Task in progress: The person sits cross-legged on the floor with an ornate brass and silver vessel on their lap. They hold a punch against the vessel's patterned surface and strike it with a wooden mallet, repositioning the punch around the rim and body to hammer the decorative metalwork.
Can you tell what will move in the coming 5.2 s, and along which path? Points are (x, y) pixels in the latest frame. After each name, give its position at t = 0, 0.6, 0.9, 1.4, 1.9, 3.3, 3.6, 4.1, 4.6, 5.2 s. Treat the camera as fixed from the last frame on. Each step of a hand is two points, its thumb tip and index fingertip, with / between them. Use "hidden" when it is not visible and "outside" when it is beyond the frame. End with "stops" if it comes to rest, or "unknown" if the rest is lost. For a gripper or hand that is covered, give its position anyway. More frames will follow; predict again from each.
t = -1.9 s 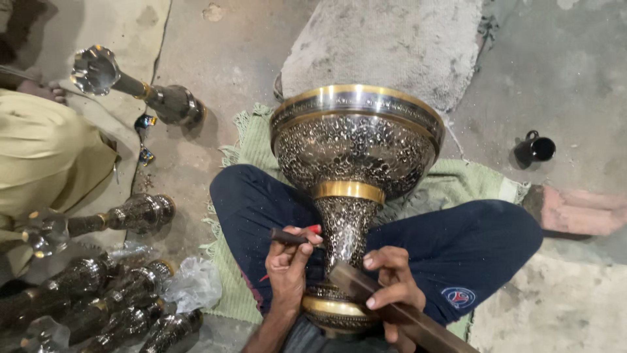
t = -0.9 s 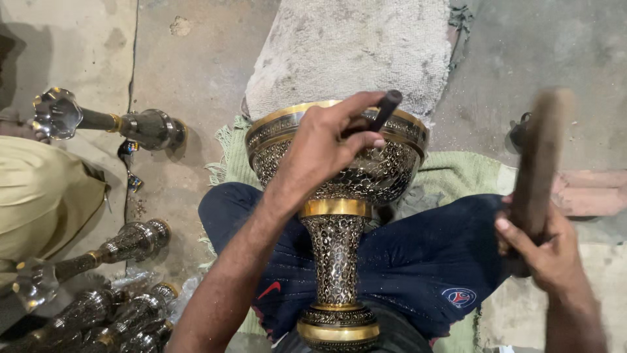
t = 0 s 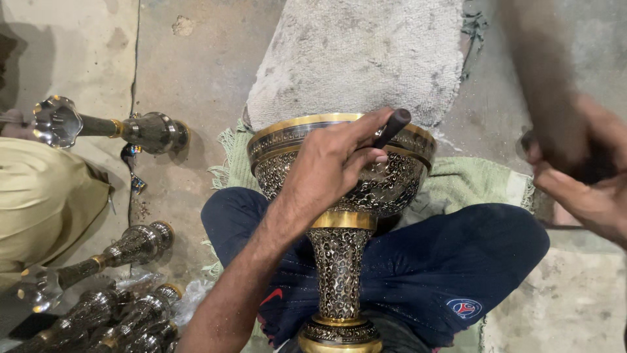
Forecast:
wooden mallet stick: (544, 88) (495, 105) (474, 106) (545, 106) (533, 70) (531, 74) (466, 105) (456, 98) (459, 114) (439, 111)
left hand: (381, 153)/(387, 114) (386, 148)/(394, 111) (388, 143)/(398, 104) (393, 148)/(395, 103) (392, 147)/(396, 107) (386, 149)/(391, 118) (387, 157)/(391, 118) (377, 152)/(385, 118) (374, 148)/(384, 119) (376, 152)/(383, 133)
right hand: (538, 171)/(546, 107) (517, 172)/(524, 118) (514, 164)/(519, 140) (529, 139)/(527, 124) (528, 150)/(520, 126) (498, 142)/(500, 126) (507, 158)/(512, 143) (518, 144)/(520, 135) (526, 145)/(522, 128) (499, 146)/(493, 123)

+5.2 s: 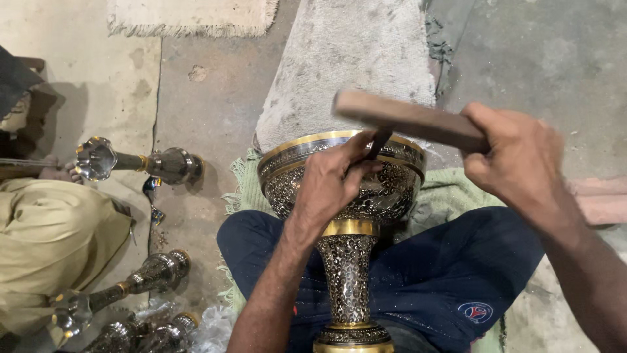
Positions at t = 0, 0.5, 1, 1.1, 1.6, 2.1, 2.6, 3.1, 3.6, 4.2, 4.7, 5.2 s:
dark metal punch: (378, 143) (377, 147) (371, 152) (370, 152) (325, 149) (375, 156) (372, 154) (374, 157) (374, 154) (375, 164) (374, 167) (381, 162)
wooden mallet stick: (416, 120) (407, 125) (470, 111) (417, 130) (515, 130) (497, 146) (499, 109) (425, 139) (426, 117) (405, 142) (423, 145) (424, 136)
left hand: (369, 158)/(373, 142) (369, 162)/(373, 142) (366, 166)/(368, 144) (366, 169)/(367, 147) (339, 164)/(333, 140) (371, 167)/(370, 141) (369, 166)/(370, 140) (363, 163)/(370, 146) (366, 169)/(369, 147) (368, 167)/(373, 151) (377, 176)/(372, 150) (383, 174)/(375, 150)
right hand: (470, 144)/(461, 125) (462, 148)/(454, 133) (474, 155)/(467, 139) (480, 150)/(472, 137) (497, 184)/(510, 170) (489, 209)/(494, 199) (480, 146)/(485, 129) (496, 158)/(495, 140) (483, 155)/(480, 138) (477, 154)/(471, 146) (483, 162)/(487, 153) (487, 153)/(493, 141)

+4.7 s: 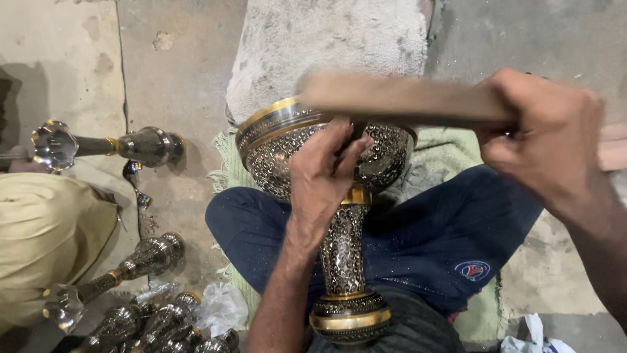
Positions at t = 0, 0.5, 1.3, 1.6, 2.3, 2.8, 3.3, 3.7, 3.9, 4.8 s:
dark metal punch: (358, 130) (365, 124) (361, 132) (363, 124) (365, 125) (360, 138) (320, 84) (396, 105) (406, 113) (409, 114)
wooden mallet stick: (411, 100) (413, 90) (398, 104) (405, 79) (413, 74) (410, 99) (461, 62) (500, 114) (461, 143) (505, 121)
left hand: (361, 141)/(353, 111) (368, 139)/(358, 110) (357, 137)/(357, 114) (360, 135)/(357, 109) (351, 137)/(361, 120) (365, 142)/(358, 126) (342, 116)/(327, 78) (383, 124)/(404, 92) (385, 123)/(412, 101) (391, 132)/(419, 97)
right hand: (481, 115)/(486, 103) (485, 104)/(492, 90) (483, 111)/(485, 94) (487, 114)/(485, 100) (479, 114)/(475, 101) (494, 126)/(492, 109) (505, 127)/(509, 109) (465, 183)/(476, 168) (450, 199)/(453, 181) (455, 181)/(469, 170)

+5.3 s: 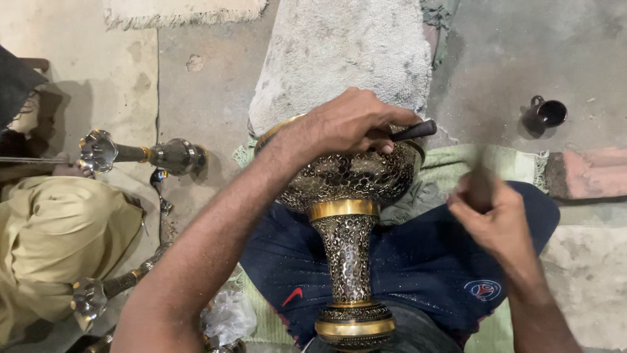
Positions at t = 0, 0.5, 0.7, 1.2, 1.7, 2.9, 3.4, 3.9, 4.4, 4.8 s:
dark metal punch: (413, 131) (414, 133) (412, 135) (406, 137) (411, 133) (371, 111) (374, 120) (377, 113) (371, 119) (373, 117)
wooden mallet stick: (485, 147) (499, 142) (500, 147) (454, 157) (457, 149) (446, 52) (432, 96) (445, 68) (445, 98) (445, 94)
left hand: (393, 145)/(422, 120) (393, 142)/(422, 121) (390, 141)/(420, 122) (384, 140)/(418, 126) (390, 140)/(416, 125) (374, 128)/(364, 99) (376, 132)/(367, 102) (370, 128)/(367, 98) stops
right hand: (453, 199)/(464, 185) (460, 191)/(473, 181) (458, 193)/(471, 185) (456, 204)/(467, 189) (458, 203)/(470, 186) (506, 120)/(495, 59) (486, 126)/(490, 111) (508, 105)/(505, 91) (512, 113)/(508, 101) (519, 115)/(509, 97)

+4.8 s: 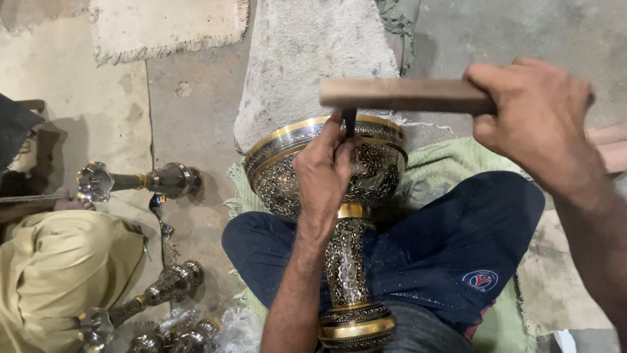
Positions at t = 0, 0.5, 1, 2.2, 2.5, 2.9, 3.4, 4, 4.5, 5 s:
dark metal punch: (350, 123) (347, 120) (350, 120) (367, 124) (366, 122) (369, 122) (371, 124) (371, 125) (257, 135) (214, 274)
wooden mallet stick: (413, 95) (422, 66) (409, 76) (414, 113) (424, 96) (429, 98) (417, 111) (421, 108) (474, 97) (412, 166)
left hand: (347, 136)/(343, 110) (345, 138)/(339, 110) (348, 138)/(344, 110) (362, 141)/(363, 111) (364, 143)/(363, 113) (368, 145)/(367, 112) (368, 145)/(369, 116) (362, 145)/(369, 116) (276, 146)/(268, 127) (243, 262)/(218, 264)
right hand: (482, 107)/(472, 92) (475, 106)/(462, 96) (468, 109)/(457, 101) (466, 149)/(463, 133) (457, 141)/(454, 127) (449, 139)/(448, 128) (452, 141)/(447, 130) (457, 141)/(449, 109) (433, 145)/(438, 133) (382, 156)/(381, 146)

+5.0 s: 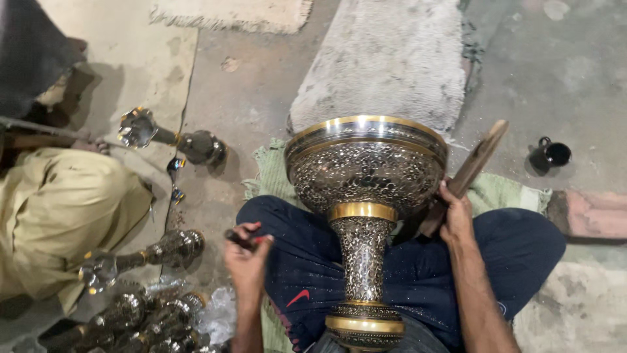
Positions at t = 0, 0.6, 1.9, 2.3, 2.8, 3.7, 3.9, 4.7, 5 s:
dark metal punch: (241, 240) (304, 271) (310, 278) (311, 278) (321, 275) (305, 253) (276, 202) (339, 127) (329, 125)
wooden mallet stick: (463, 178) (455, 181) (459, 179) (469, 172) (480, 142) (479, 149) (521, 160) (494, 106) (451, 109)
left hand: (269, 236)/(247, 231) (312, 262)/(308, 259) (291, 267)/(307, 267) (287, 270)/(306, 271) (301, 263)/(321, 264) (307, 238)/(312, 235) (287, 198)/(284, 185) (349, 142)/(344, 105) (339, 137)/(337, 103)
right hand: (436, 163)/(435, 154) (428, 162)/(417, 154) (437, 161)/(434, 153) (441, 158)/(439, 158) (445, 138)/(447, 138) (453, 145)/(451, 145) (477, 173)/(491, 165) (489, 153)/(503, 143) (465, 131)/(472, 114)

